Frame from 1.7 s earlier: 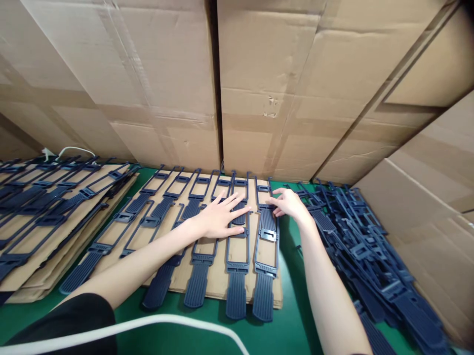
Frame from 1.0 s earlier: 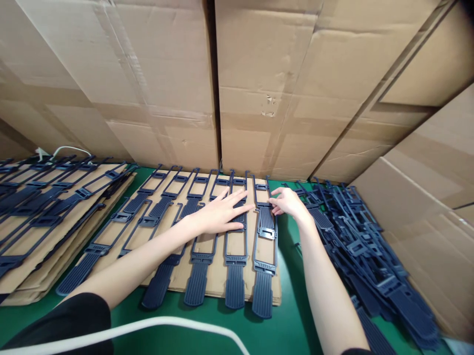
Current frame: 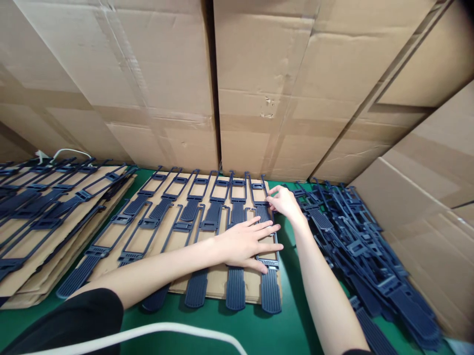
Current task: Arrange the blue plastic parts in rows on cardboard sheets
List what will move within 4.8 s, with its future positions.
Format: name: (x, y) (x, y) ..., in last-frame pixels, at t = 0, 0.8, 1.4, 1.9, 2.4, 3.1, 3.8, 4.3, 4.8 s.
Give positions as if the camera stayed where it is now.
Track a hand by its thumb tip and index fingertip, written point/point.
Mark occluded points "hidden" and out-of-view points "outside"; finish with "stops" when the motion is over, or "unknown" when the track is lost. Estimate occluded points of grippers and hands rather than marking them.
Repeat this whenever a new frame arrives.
cardboard sheet loaded with blue parts: (193, 235) (193, 235) (193, 235) (193, 235) (194, 240) (193, 245) (194, 244) (193, 243) (196, 249)
long blue plastic part: (268, 262) (268, 261) (268, 261) (268, 261) (268, 263) (268, 264) (267, 264) (267, 264) (275, 274)
left hand: (269, 276)/(284, 247) (118, 218)/(124, 204) (109, 221)/(111, 214) (103, 229)/(107, 222) (107, 247)/(109, 238) (103, 246)/(107, 238) (95, 241)/(102, 239) (95, 239)/(102, 236) (92, 243)/(101, 244)
right hand: (269, 200)/(269, 195) (289, 189)/(288, 186) (281, 258)/(279, 251) (276, 260)/(275, 253) (277, 263)/(278, 255) (276, 264)/(279, 257) (277, 262)/(278, 261) (278, 261)/(279, 257) (287, 267)/(288, 263)

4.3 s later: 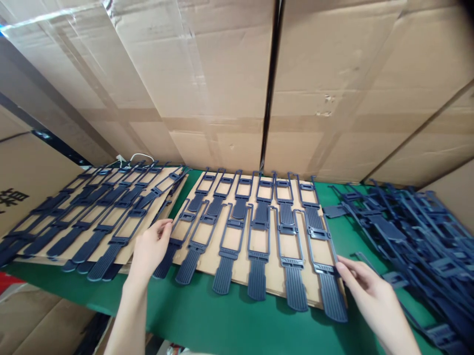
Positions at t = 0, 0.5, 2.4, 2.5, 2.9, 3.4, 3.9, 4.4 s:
cardboard sheet loaded with blue parts: (247, 237) (249, 243) (271, 257) (275, 262) (288, 273) (283, 277) (266, 273) (259, 282)
short blue plastic part: (310, 204) (316, 210) (338, 220) (344, 222) (352, 225) (349, 224) (332, 219) (337, 219)
long blue plastic part: (324, 266) (334, 277) (368, 297) (379, 305) (397, 312) (396, 311) (374, 301) (377, 314)
left hand: (171, 225)/(172, 224) (170, 228)/(172, 230) (185, 244)/(180, 240) (185, 246)/(181, 241) (188, 251)/(183, 252) (192, 249)/(191, 235) (180, 248)/(181, 241) (175, 238)/(176, 230)
right hand: (337, 265)/(334, 260) (348, 272)/(345, 268) (378, 281)/(364, 265) unknown

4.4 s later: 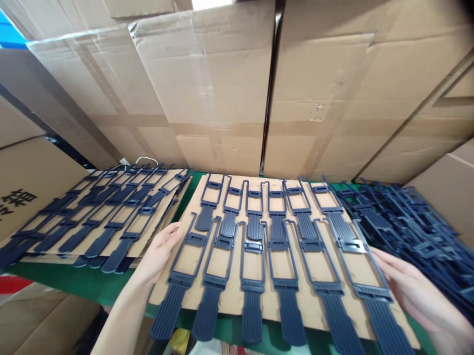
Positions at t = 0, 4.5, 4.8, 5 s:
cardboard sheet loaded with blue parts: (267, 258) (170, 192) stops
left hand: (186, 230)/(185, 225) (210, 200)/(198, 189) (206, 197)/(196, 189) (202, 196)/(194, 190)
right hand: (366, 258)/(358, 246) (347, 189)/(349, 184) (332, 195)/(341, 185) (337, 191)/(347, 180)

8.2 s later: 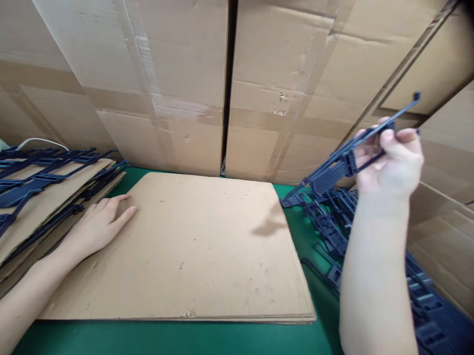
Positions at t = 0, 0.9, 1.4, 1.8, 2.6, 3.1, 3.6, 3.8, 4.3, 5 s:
long blue plastic part: (350, 160) (279, 197) (275, 219) (268, 232) (269, 220) (279, 230) (277, 231) stops
short blue plastic part: (296, 198) (237, 192) (243, 196) (217, 206) (209, 209) (203, 217) (184, 206) (179, 207) (153, 200) (139, 200)
left hand: (134, 208)/(127, 198) (133, 208)/(125, 196) (132, 208)/(127, 198) (151, 213)/(154, 196) (218, 229)/(211, 228) (209, 223)/(203, 217) (179, 201)/(185, 185) (183, 211)/(187, 198) (158, 212)/(165, 196) (143, 208)/(152, 193)
right hand: (377, 140)/(401, 136) (271, 164)/(273, 157) (248, 200)/(248, 199) (238, 217)/(227, 212) (250, 191)/(240, 183) (260, 196)/(254, 193) (252, 210)/(245, 201) (253, 211)/(245, 204) (255, 215)/(244, 202) (264, 208)/(243, 201)

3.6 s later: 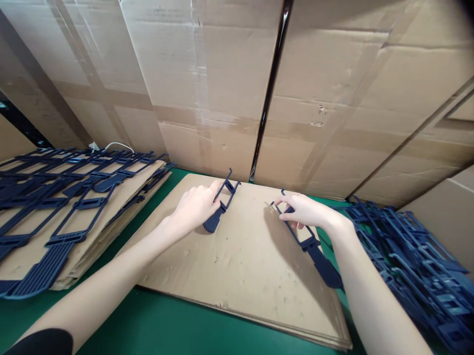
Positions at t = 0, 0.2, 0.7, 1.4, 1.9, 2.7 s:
long blue plastic part: (308, 242) (309, 242) (310, 245) (309, 244) (289, 244) (282, 240)
short blue plastic part: (221, 205) (216, 205) (194, 197) (184, 195) stops
left hand: (217, 200)/(221, 186) (219, 209)/(222, 198) (198, 208)/(203, 195) (185, 203)/(192, 190) stops
right hand: (282, 217)/(275, 208) (284, 218)/(275, 210) (286, 222)/(274, 208) (296, 217)/(273, 207) (284, 212)/(270, 203) (277, 208)/(267, 202)

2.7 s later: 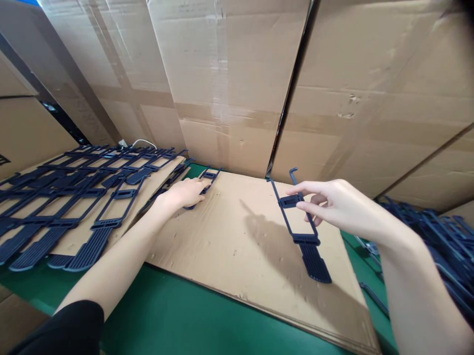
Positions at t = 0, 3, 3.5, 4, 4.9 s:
long blue plastic part: (305, 238) (170, 239) (166, 234) (166, 235) (169, 228)
left hand: (204, 196)/(210, 183) (194, 218)/(189, 196) (199, 215)/(196, 196) (196, 209)/(198, 195) (240, 234)/(252, 216)

